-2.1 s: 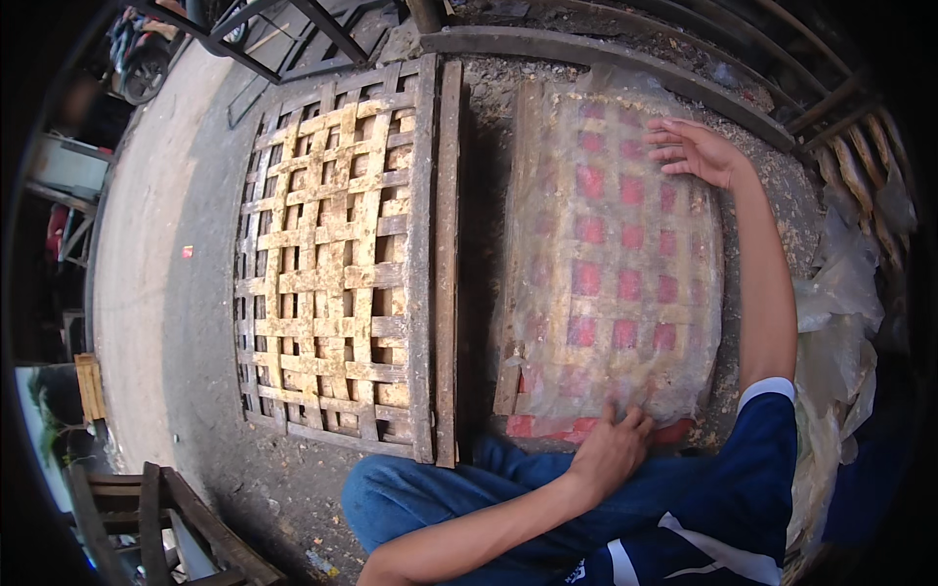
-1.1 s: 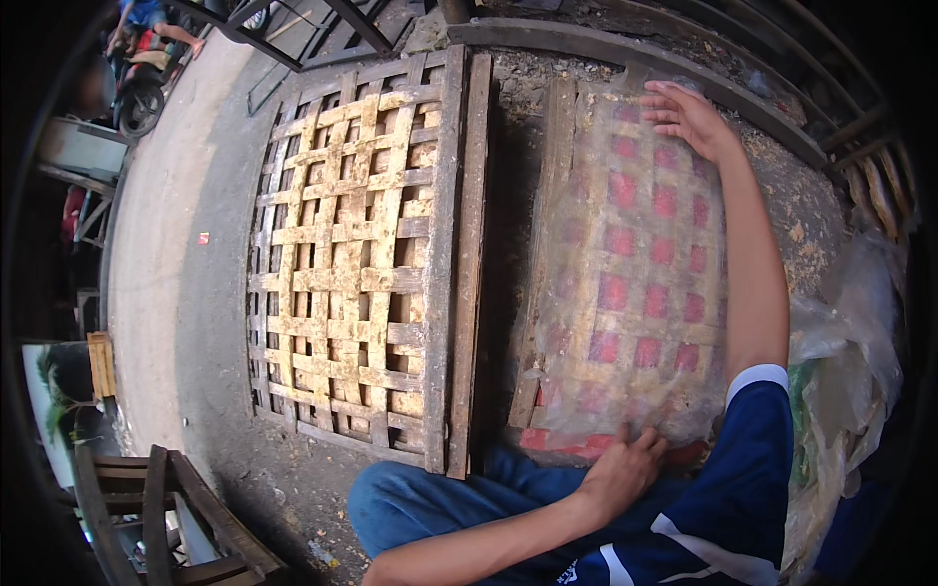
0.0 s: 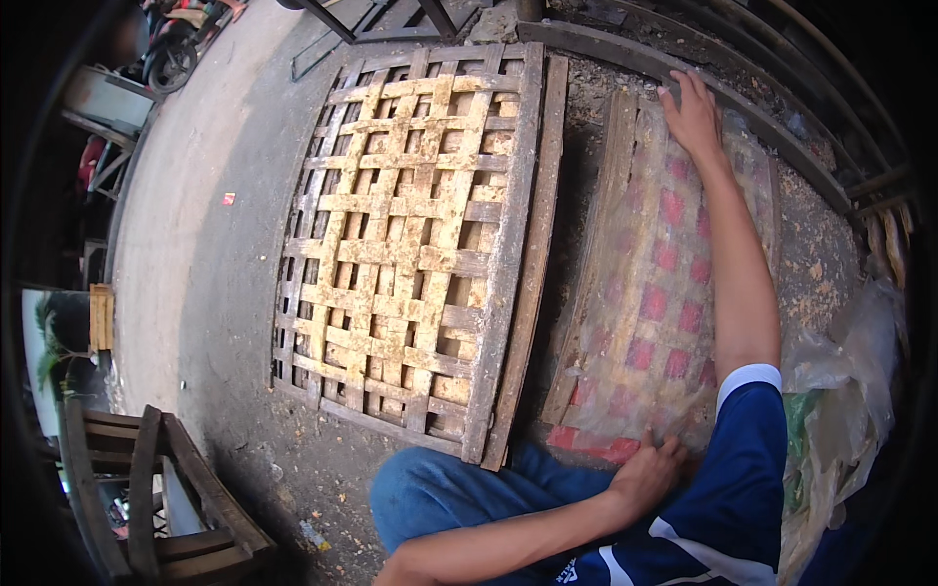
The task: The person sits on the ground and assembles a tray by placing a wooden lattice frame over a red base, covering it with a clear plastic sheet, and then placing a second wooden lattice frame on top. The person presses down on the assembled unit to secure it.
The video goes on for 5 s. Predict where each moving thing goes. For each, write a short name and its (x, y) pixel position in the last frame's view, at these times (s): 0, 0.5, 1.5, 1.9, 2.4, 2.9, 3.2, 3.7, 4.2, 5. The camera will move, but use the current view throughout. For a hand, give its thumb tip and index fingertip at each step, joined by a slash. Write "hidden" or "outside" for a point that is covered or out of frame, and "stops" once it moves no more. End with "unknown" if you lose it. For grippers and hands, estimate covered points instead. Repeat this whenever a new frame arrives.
clear plastic sheet: (663, 274) (673, 291) (697, 304) (702, 312) (705, 315) (703, 305) (708, 307) (685, 297) (685, 309) (685, 309)
wooden lattice frame: (399, 234) (399, 234) (399, 234) (399, 234) (399, 234) (399, 234) (399, 234) (399, 234) (405, 209) (390, 217)
left hand: (661, 478)/(668, 461) (662, 471)/(661, 462) (647, 466)/(662, 446) (646, 468)/(662, 447) (647, 471)/(662, 447) (648, 469)/(664, 449) (664, 463)/(681, 447) (606, 351)/(609, 312) (305, 290)/(274, 272) (271, 292)/(259, 301)
right hand: (662, 86)/(677, 79) (659, 137)/(660, 120) (774, 359)/(779, 339) (759, 356)/(775, 335) (758, 354)/(760, 338) (757, 351)/(765, 338) (752, 353)/(764, 339) (757, 346)/(767, 331) (754, 347)/(763, 331) (738, 363)/(750, 342)

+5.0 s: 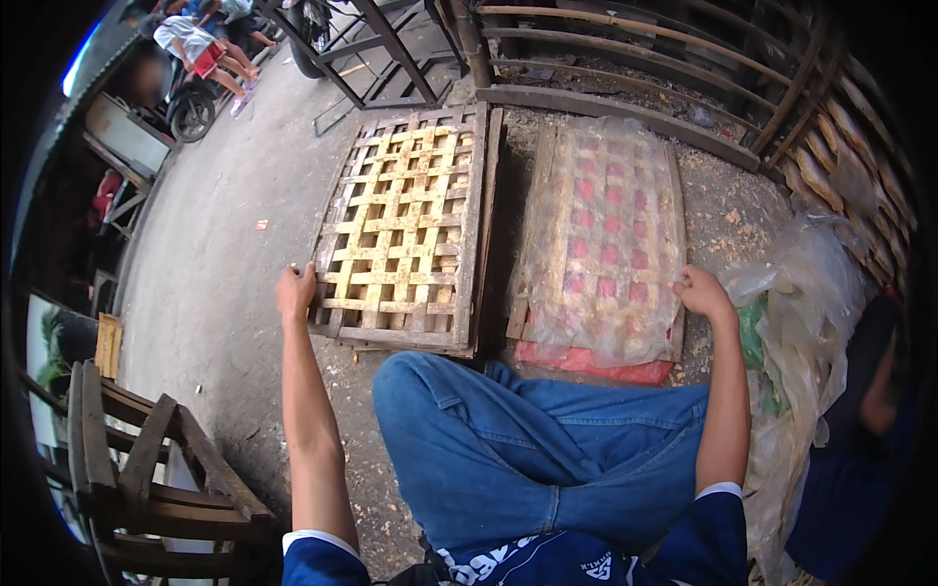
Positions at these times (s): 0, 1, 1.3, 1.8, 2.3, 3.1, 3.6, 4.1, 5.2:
wooden lattice frame: (399, 223) (499, 130) (547, 150) (582, 184) (594, 191) (596, 178) (604, 184) (620, 182) (614, 162)
left hand: (311, 264)/(299, 275) (367, 162)/(367, 201) (426, 202)/(436, 226) (495, 224)/(491, 232) (508, 225)/(500, 231) (511, 229)/(501, 230) (521, 234)/(513, 237) (526, 230)/(519, 233) (529, 237)/(518, 228)
right hand: (670, 285)/(682, 273) (653, 237)/(638, 233) (681, 225)/(650, 236) (687, 239)/(682, 236) (686, 240)/(693, 232) (685, 242)/(701, 229) (701, 243)/(728, 223) (707, 244)/(730, 221) (713, 227)/(719, 222)

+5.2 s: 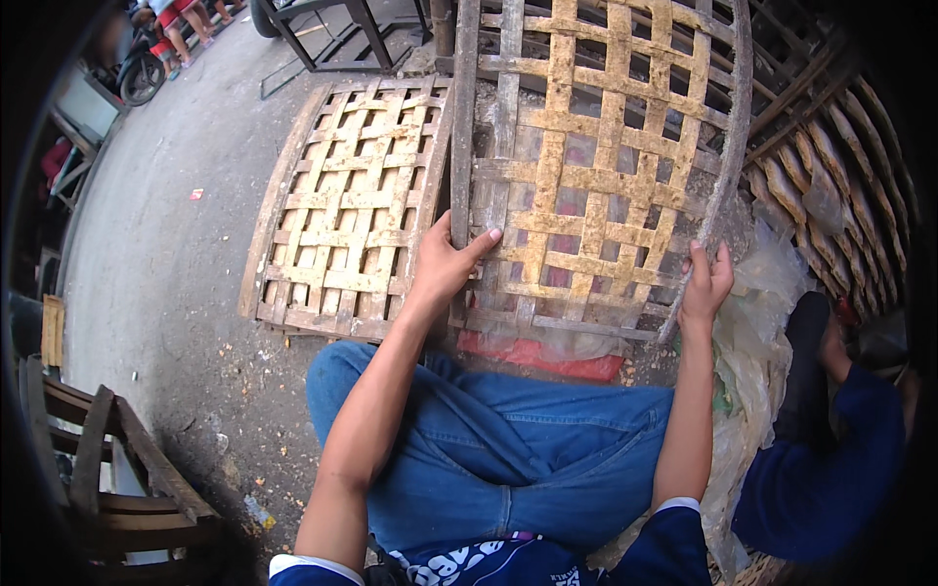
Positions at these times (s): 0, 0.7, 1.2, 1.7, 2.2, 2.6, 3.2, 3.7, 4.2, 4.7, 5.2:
wooden lattice frame: (595, 158) (589, 166) (594, 162) (585, 176) (552, 182) (557, 175) (558, 169) (558, 168) (561, 165) (567, 152) (569, 151)
left hand: (498, 233)/(483, 221) (496, 231)/(477, 225) (491, 219)/(480, 226) (485, 213)/(479, 238) (453, 210)/(453, 207) (449, 194)/(453, 207) (452, 191)/(453, 201) (450, 189)/(452, 197) (455, 187)/(455, 193) (456, 180)/(459, 189) (461, 179)/(460, 184)
right hand: (695, 242)/(699, 237) (691, 239)/(692, 238) (692, 236)/(696, 234) (690, 227)/(699, 228) (678, 237)/(673, 234) (675, 233)/(678, 217) (669, 224)/(685, 213) (677, 221)/(685, 207) (664, 225)/(674, 208) (685, 214)/(682, 198) (683, 204)/(685, 197)

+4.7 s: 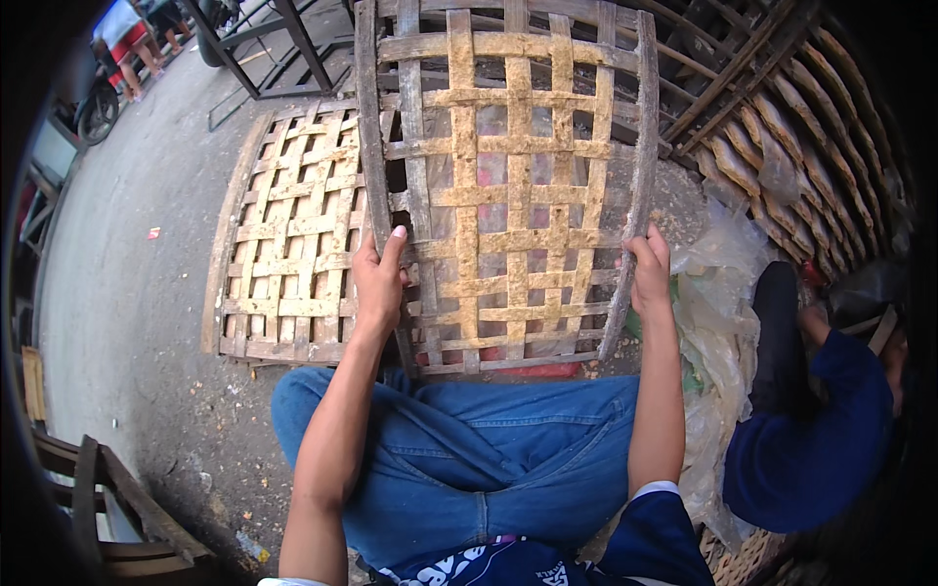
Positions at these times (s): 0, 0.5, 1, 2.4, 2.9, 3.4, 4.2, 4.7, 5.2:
wooden lattice frame: (507, 188) (509, 186) (517, 187) (521, 186) (517, 205) (515, 207) (507, 216) (513, 226) (507, 229)
left hand: (400, 227)/(403, 232) (405, 225)/(405, 227) (406, 222)/(407, 229) (420, 218)/(412, 219) (433, 248)/(400, 210) (414, 245)/(399, 227) (417, 257)/(400, 219) (418, 266)/(420, 217) (437, 254)/(439, 238)
right hand: (626, 236)/(625, 218) (625, 227)/(627, 217) (618, 221)/(620, 222) (619, 219)/(631, 219) (617, 217)/(622, 225) (616, 230)/(619, 219) (605, 252)/(618, 233) (596, 260)/(610, 235) (581, 270)/(593, 244)

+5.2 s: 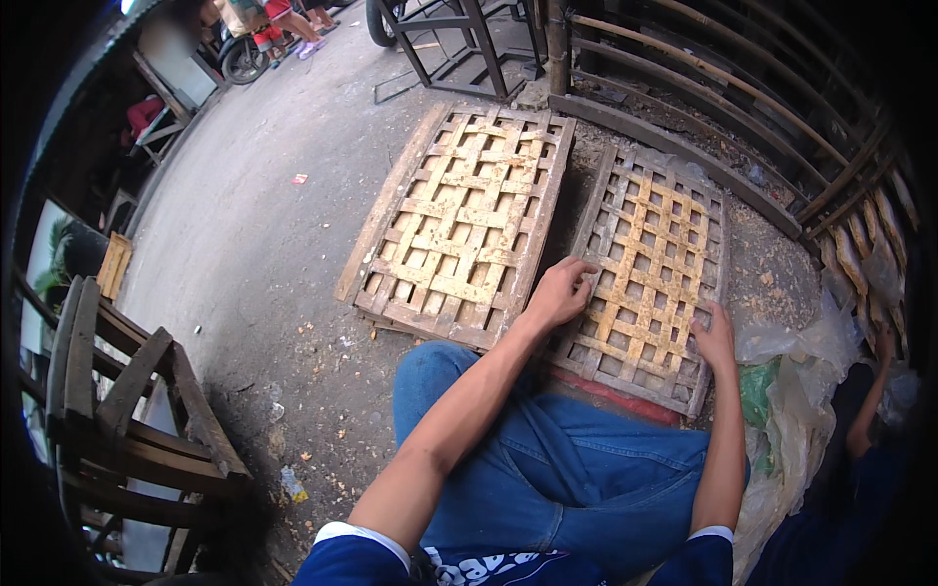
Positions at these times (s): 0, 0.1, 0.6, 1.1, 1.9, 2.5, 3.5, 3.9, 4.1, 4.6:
left hand: (592, 282)/(596, 270) (592, 288)/(594, 282) (605, 303)/(598, 301) (603, 302)/(596, 299) (605, 303)/(598, 298) (601, 299)/(596, 294) (577, 312)/(577, 271) (578, 311)/(579, 270) (577, 316)/(578, 286) (455, 474)/(463, 447)
right hand: (695, 323)/(709, 303) (688, 330)/(699, 308) (686, 337)/(695, 315) (685, 336)/(694, 314) (685, 334)/(695, 313) (683, 333)/(694, 312) (683, 311)/(703, 291) (683, 317)/(701, 291) (676, 322)/(694, 293) (669, 332)/(687, 304)

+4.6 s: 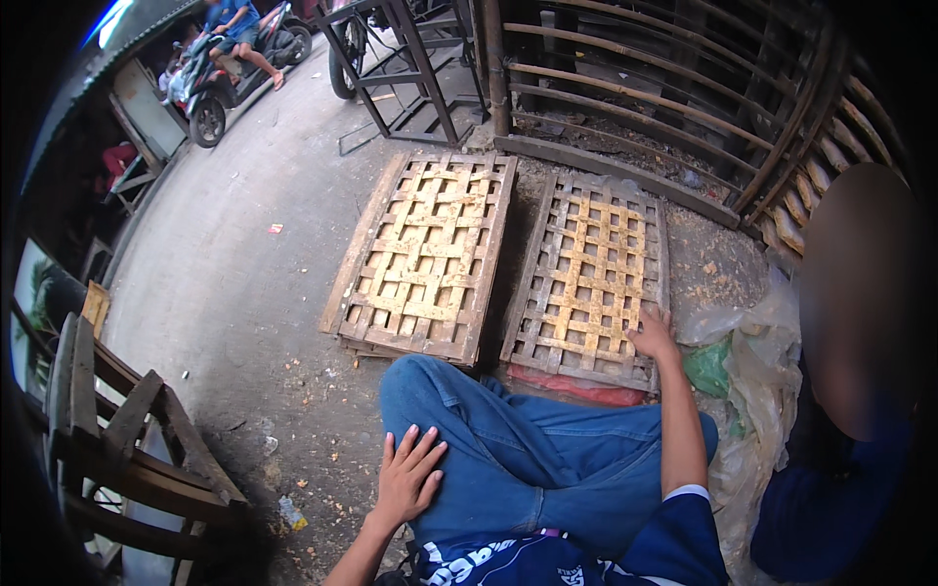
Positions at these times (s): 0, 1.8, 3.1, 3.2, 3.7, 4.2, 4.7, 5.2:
left hand: (437, 471)/(442, 445) (449, 542)/(455, 534) (445, 537)/(441, 538) (447, 537)/(443, 536) (460, 537)/(453, 538) (445, 551)/(442, 549) (447, 542)/(438, 539) (444, 540)/(436, 532)
right hand: (627, 333)/(642, 306) (621, 339)/(629, 322) (703, 504)/(765, 453) (700, 501)/(760, 451) (666, 480)/(694, 433) (745, 380)/(779, 312) (634, 330)/(640, 308) (621, 348)/(630, 324)

